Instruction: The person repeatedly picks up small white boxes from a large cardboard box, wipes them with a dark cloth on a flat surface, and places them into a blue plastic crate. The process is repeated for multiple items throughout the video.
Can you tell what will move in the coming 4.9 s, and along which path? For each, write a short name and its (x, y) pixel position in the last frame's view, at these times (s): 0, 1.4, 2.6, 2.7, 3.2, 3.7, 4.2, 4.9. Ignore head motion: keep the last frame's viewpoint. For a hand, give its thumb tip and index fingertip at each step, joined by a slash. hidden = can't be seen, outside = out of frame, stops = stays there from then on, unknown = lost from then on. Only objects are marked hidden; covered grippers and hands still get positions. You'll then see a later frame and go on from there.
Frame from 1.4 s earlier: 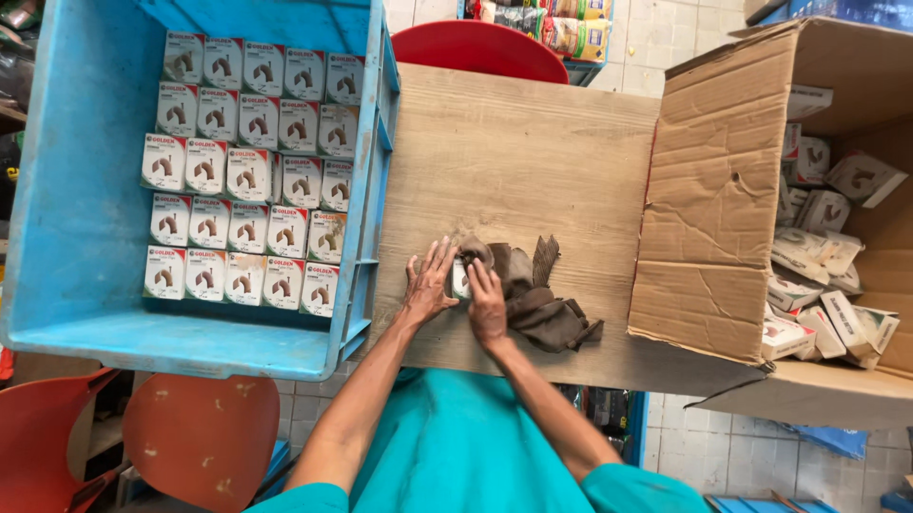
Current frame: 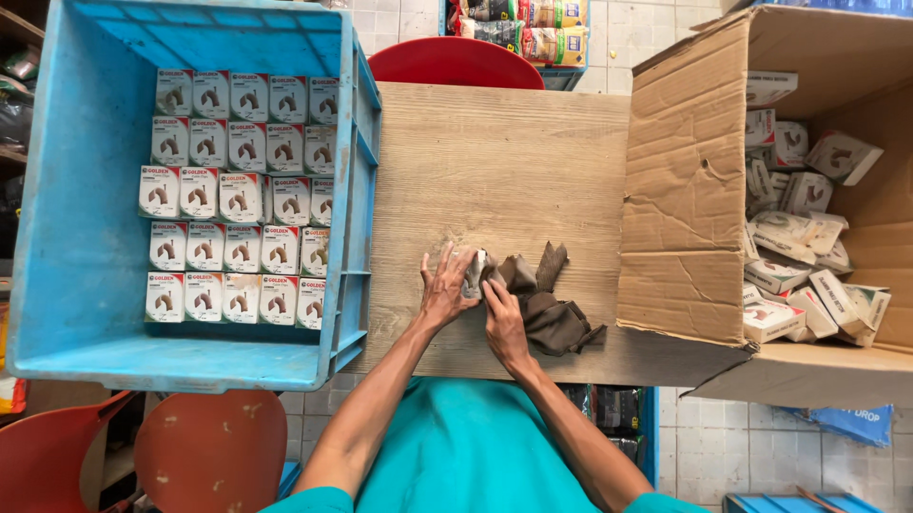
dark brown cloth: (546, 309) (554, 310) (530, 295) stops
small white box: (474, 275) (468, 269) (280, 191) (261, 186) (298, 201) (285, 194) stops
left hand: (476, 300)/(473, 250) (471, 298)/(466, 243) (270, 240)/(203, 174) (245, 229)/(185, 165) (269, 227)/(259, 188) (276, 227)/(255, 178) (357, 183)/(324, 124) (757, 254)/(777, 200)
right hand: (487, 301)/(482, 281) (496, 296)/(491, 275) (279, 240)/(284, 147) (265, 228)/(262, 144) (295, 207)/(306, 175) (300, 228)/(283, 162) (373, 234)/(395, 180) (804, 287)/(834, 229)

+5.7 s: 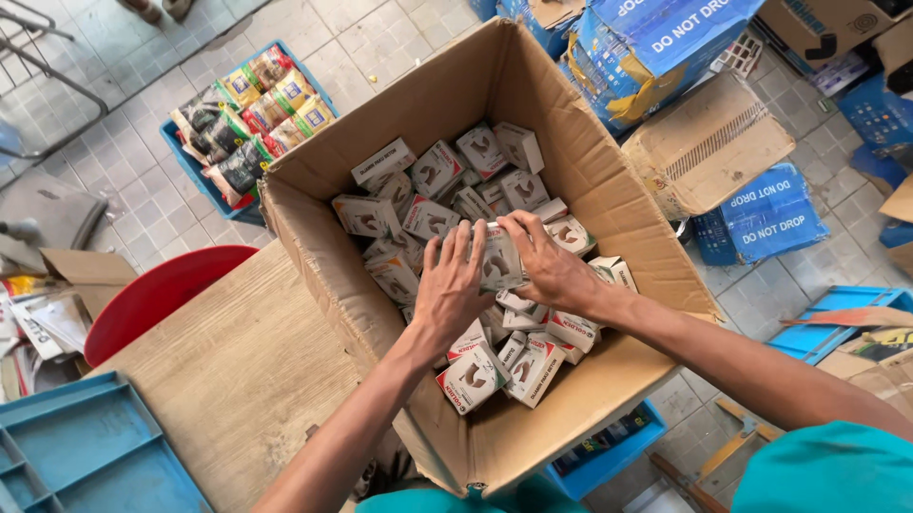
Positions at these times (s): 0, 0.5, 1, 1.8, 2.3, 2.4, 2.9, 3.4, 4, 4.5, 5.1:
dark brown cloth: (382, 470) (382, 470) (382, 470) (382, 450) (335, 488) (331, 490) (335, 489) (333, 488) (380, 460) (350, 487) (353, 487)
small white box: (498, 258) (453, 334) (272, 500) (291, 486) (290, 487) (290, 487) (296, 489) (288, 486) (315, 466) (297, 473) (295, 472)
left hand: (489, 299)/(479, 222) (438, 366)/(411, 325) outside/(211, 496) outside/(251, 480) (311, 509)/(274, 474) (309, 509)/(278, 478) (312, 510)/(271, 475) (308, 510)/(267, 473) (331, 495)/(293, 453) (319, 496)/(273, 460) (315, 490)/(273, 459)
right hand: (523, 288)/(502, 223) (473, 356)/(454, 282) outside/(255, 470) (358, 474)/(349, 457) (292, 510)/(263, 499) outside (301, 500)/(271, 496) outside (332, 462)/(322, 442) (290, 496)/(275, 476) (314, 510)/(291, 498)

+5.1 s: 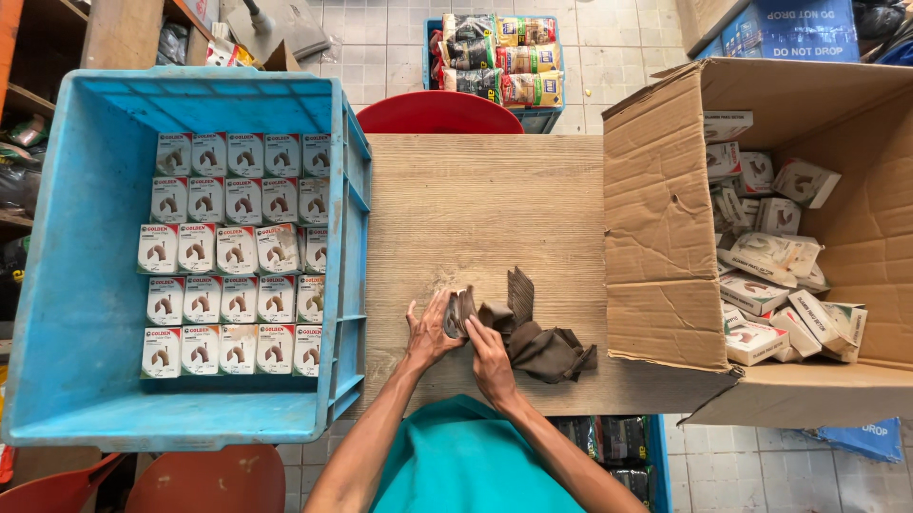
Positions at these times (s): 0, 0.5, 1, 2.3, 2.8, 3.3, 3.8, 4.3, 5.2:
left hand: (467, 335)/(450, 290) (469, 342)/(455, 289) (451, 346)/(435, 292) (439, 342)/(432, 301) (440, 343)/(433, 289) (461, 346)/(460, 292) (463, 341)/(450, 294) (468, 337)/(451, 292) (446, 335)/(440, 282)
right hand: (475, 344)/(466, 322) (475, 348)/(478, 324) (471, 347)/(472, 321) (455, 334)/(437, 310) (491, 334)/(479, 307) (502, 324)/(502, 305) (470, 321)/(465, 298) (470, 322)/(464, 298) (470, 333)/(466, 278)

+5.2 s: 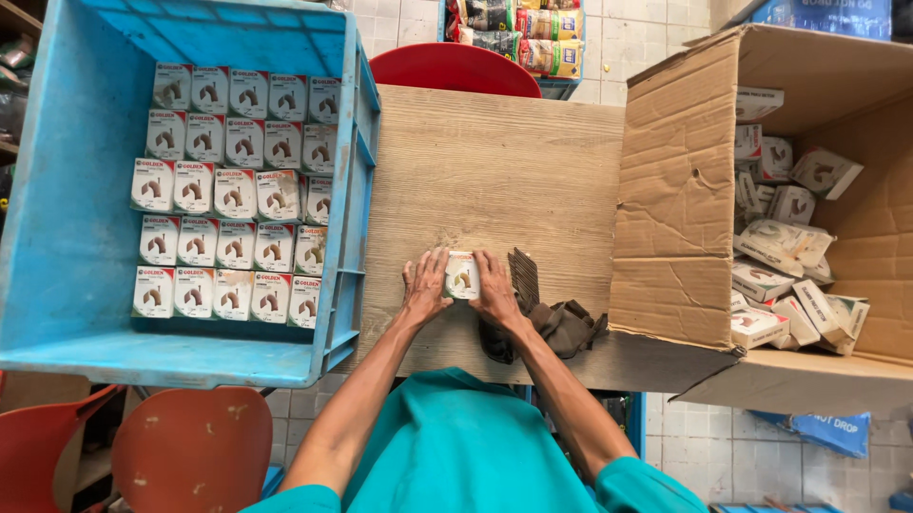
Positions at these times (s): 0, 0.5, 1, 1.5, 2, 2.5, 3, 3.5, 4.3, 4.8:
small white box: (461, 276) (374, 242) (292, 215) (312, 199) (320, 204) stops
small white box: (758, 103) (758, 103) (758, 103) (758, 103) (758, 103) (758, 103) (758, 103) (758, 103) (725, 138) (810, 161)
left hand: (448, 304)/(446, 250) (374, 293)/(341, 205) (288, 252)/(273, 185) (307, 228)/(290, 176) (292, 221)/(281, 169) (451, 215)/(460, 175) (813, 295)/(877, 251) (758, 190)/(817, 125) (683, 173)/(719, 111) (780, 142)/(849, 108)
right hand: (473, 303)/(474, 248) (389, 285)/(386, 198) (324, 223)/(310, 188) (332, 198)/(335, 169) (282, 213)/(289, 158) (485, 239)/(521, 202) (827, 280)/(883, 255) (774, 224)/(824, 167) (734, 167)/(756, 133) (840, 160)/(827, 147)

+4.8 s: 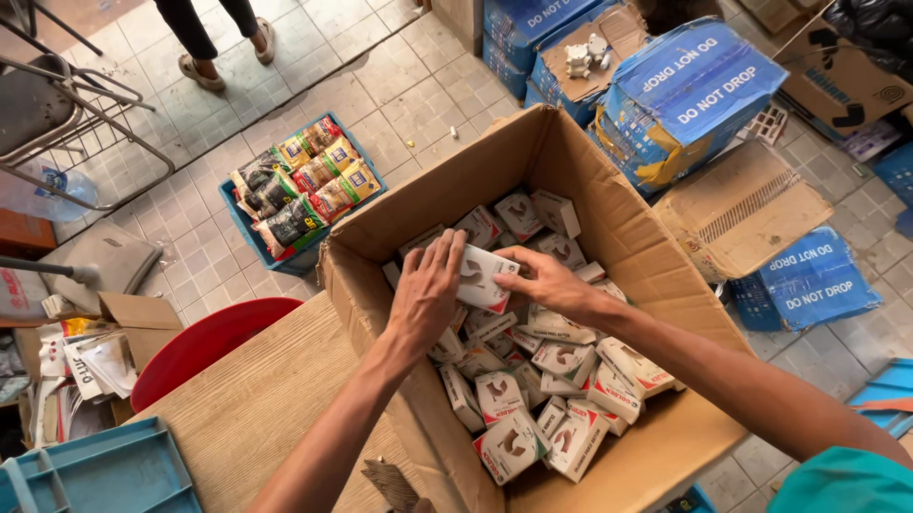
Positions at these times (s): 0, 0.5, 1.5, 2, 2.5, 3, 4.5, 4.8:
dark brown cloth: (394, 490) (394, 490) (394, 490) (452, 490) outside outside (444, 503) outside
small white box: (484, 278) (465, 368) outside outside outside outside outside outside
left hand: (444, 282)/(462, 231) (447, 416)/(435, 339) outside outside outside outside outside outside
right hand: (494, 279)/(486, 258) (496, 386)/(485, 298) outside outside outside outside outside outside

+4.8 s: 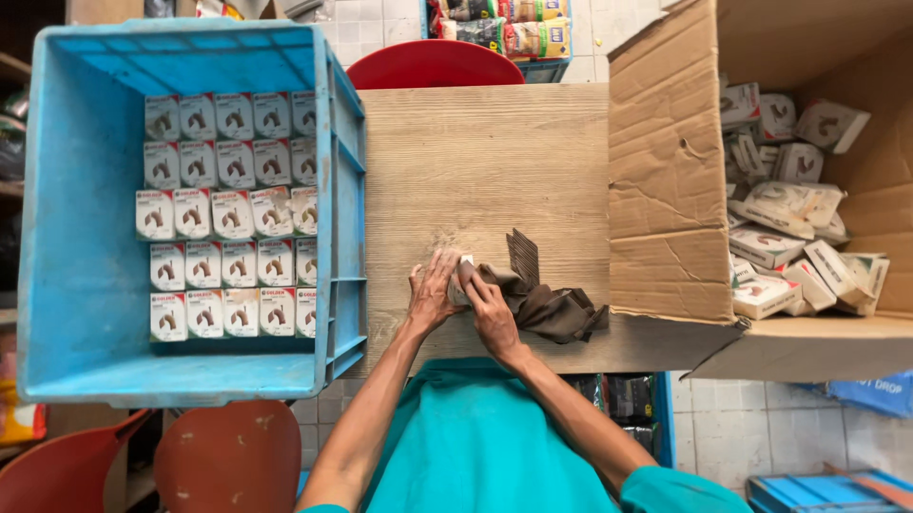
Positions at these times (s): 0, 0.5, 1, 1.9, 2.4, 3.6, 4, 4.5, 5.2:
dark brown cloth: (542, 302) (538, 306) (548, 309) (526, 300) (522, 297) (553, 306) (539, 306) (540, 304) (551, 312)
small white box: (464, 276) (458, 281) (469, 282) (446, 288) (452, 278) (464, 278) (456, 284) (461, 281) (474, 267)
left hand: (465, 311)/(458, 255) (463, 309)/(452, 257) (479, 313)/(460, 257) (443, 315)/(437, 262) (442, 308)/(435, 260) (466, 307)/(459, 251) (465, 308)/(456, 257) (468, 304)/(457, 255) (477, 296)/(466, 237)
right hand: (474, 300)/(465, 283) (473, 295)/(461, 280) (499, 297)/(496, 285) (463, 288)/(446, 268) (456, 306)/(431, 292) (496, 270)/(491, 260) (473, 289)/(463, 269) (473, 278)/(463, 273) (476, 274)/(489, 232)

